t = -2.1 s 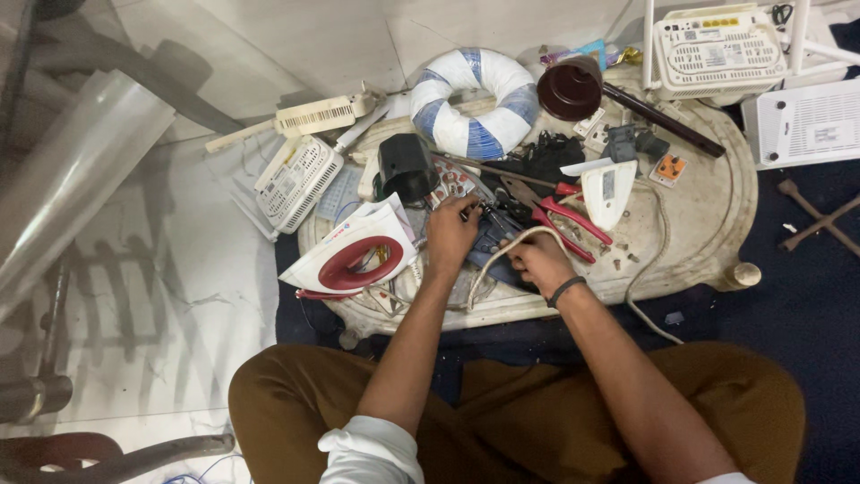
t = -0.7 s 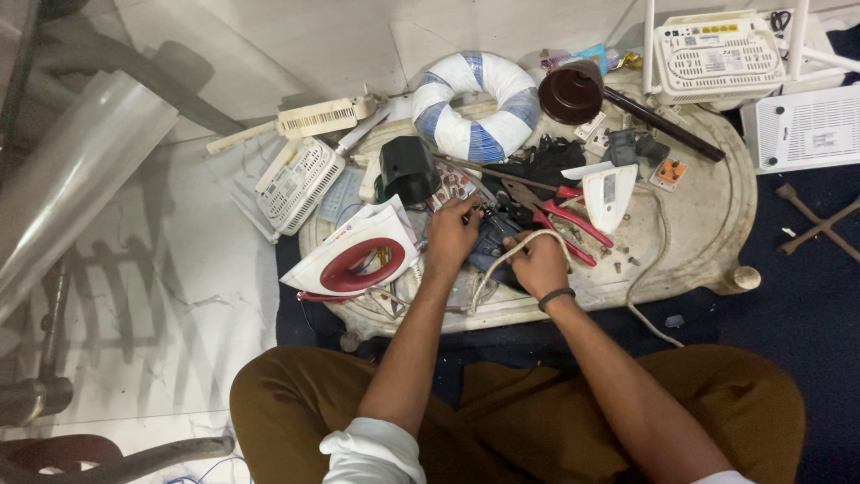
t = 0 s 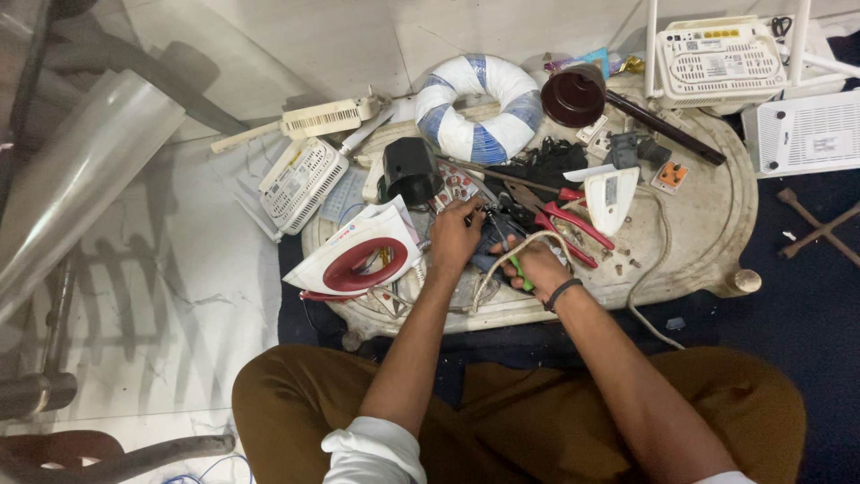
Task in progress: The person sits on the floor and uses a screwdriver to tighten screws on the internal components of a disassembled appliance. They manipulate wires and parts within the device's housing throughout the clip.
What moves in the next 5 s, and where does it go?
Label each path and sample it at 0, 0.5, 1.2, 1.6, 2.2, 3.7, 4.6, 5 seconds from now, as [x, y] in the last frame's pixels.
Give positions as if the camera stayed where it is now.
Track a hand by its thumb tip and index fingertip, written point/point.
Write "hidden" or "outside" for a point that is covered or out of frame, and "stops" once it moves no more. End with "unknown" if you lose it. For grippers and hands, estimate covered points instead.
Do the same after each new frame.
right hand: [508, 238]/[497, 256] [504, 246]/[507, 243] [504, 246]/[507, 240] [506, 236]/[501, 249] [502, 244]/[512, 243] [499, 250]/[509, 254] stops

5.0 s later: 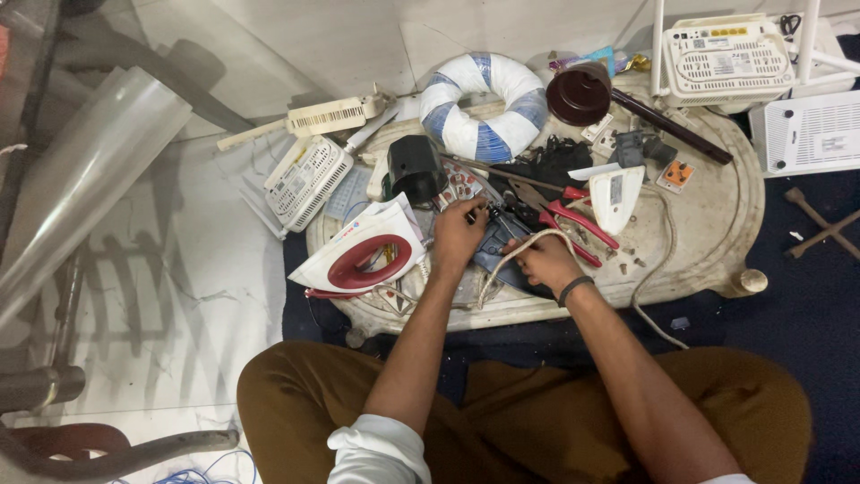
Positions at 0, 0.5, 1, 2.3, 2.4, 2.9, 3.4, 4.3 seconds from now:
green-handled screwdriver: [516, 242] [516, 241] [515, 241] [517, 240] [517, 242] [496, 227] [495, 231] [508, 232]
left hand: [484, 211]/[483, 198] [484, 213]/[481, 205] [481, 211]/[479, 204] [499, 224]/[496, 222] [503, 224]/[504, 222] [471, 204]/[474, 199] [481, 216]/[484, 214] [467, 221]/[472, 209]
right hand: [513, 249]/[507, 257] [511, 248]/[512, 261] [514, 251]/[512, 263] [515, 258]/[516, 253] [509, 261]/[507, 248] [524, 250]/[532, 266] [487, 243]/[493, 217] [501, 241]/[507, 223]

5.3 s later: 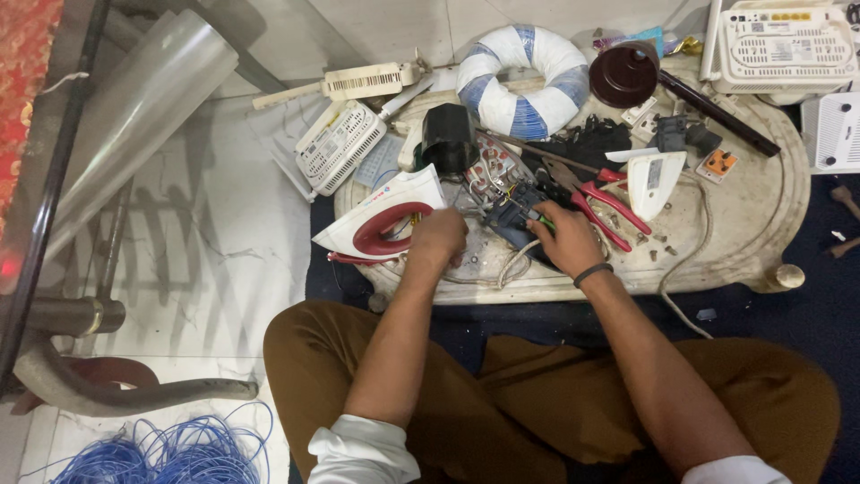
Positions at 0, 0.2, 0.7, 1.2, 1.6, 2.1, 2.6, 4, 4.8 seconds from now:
green-handled screwdriver: [535, 218] [535, 217] [532, 214] [533, 214] [533, 213] [534, 214] [533, 212] [551, 209] [558, 218]
left hand: [460, 238]/[456, 241] [449, 251]/[448, 252] [453, 237]/[462, 238] [455, 243]/[461, 247] [495, 219]/[489, 220] [484, 186]/[490, 182] [483, 181]/[488, 180] [510, 205]/[517, 205] [511, 200]/[522, 213]

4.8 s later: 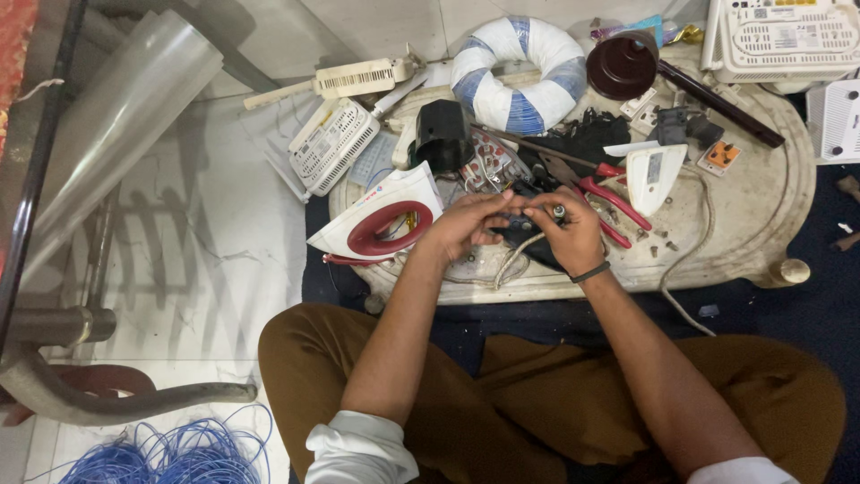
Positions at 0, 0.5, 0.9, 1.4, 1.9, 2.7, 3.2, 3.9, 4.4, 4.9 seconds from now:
left hand: [509, 193]/[522, 206] [476, 199]/[488, 187] [461, 217]/[461, 215] [482, 224]/[480, 224] [486, 217]/[494, 221] [450, 248]/[446, 244] [481, 240]/[474, 227] [477, 236]/[476, 228] [477, 244]/[475, 231] [469, 240]/[467, 231]

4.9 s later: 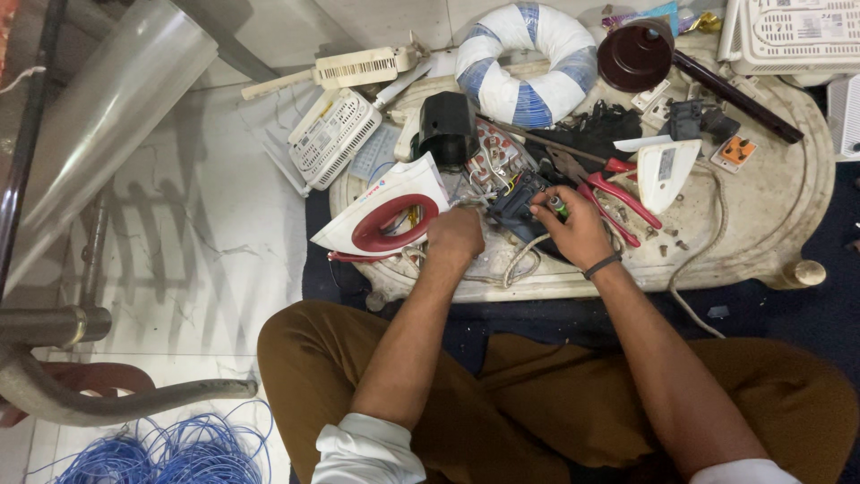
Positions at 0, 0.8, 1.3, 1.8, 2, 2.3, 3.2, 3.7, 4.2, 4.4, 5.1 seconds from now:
left hand: [471, 237]/[469, 228] [520, 194]/[516, 180] [518, 189]/[512, 178] [515, 196]/[516, 190] [518, 204]/[522, 196] [524, 209]/[527, 200] [476, 180]/[481, 160] [480, 195]/[493, 185] [487, 208]/[489, 195] [484, 204]/[486, 199] [492, 203]/[493, 197]
right hand: [534, 209]/[539, 202] [539, 203]/[541, 199] [536, 204]/[538, 200] [538, 209]/[543, 204] [540, 213]/[546, 208] [543, 201]/[554, 187] [550, 209]/[559, 198] [552, 212]/[560, 199] stops

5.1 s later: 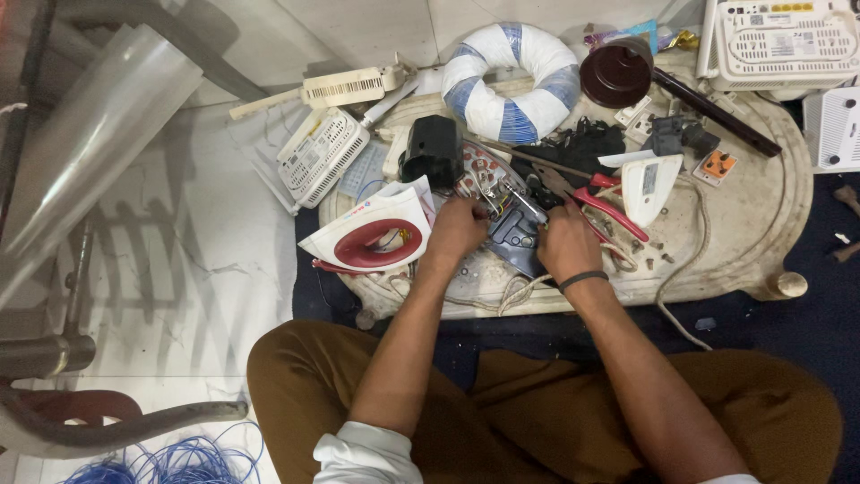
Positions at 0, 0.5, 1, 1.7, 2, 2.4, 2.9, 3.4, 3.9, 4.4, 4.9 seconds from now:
left hand: [483, 222]/[484, 215] [476, 220]/[481, 209] [476, 210]/[474, 210] [483, 215]/[480, 210] [478, 213]/[479, 209] [480, 215]/[481, 210] [477, 209]/[477, 203] [471, 208]/[473, 203] [484, 211]/[484, 204] [475, 206]/[480, 200] [475, 203]/[479, 198]

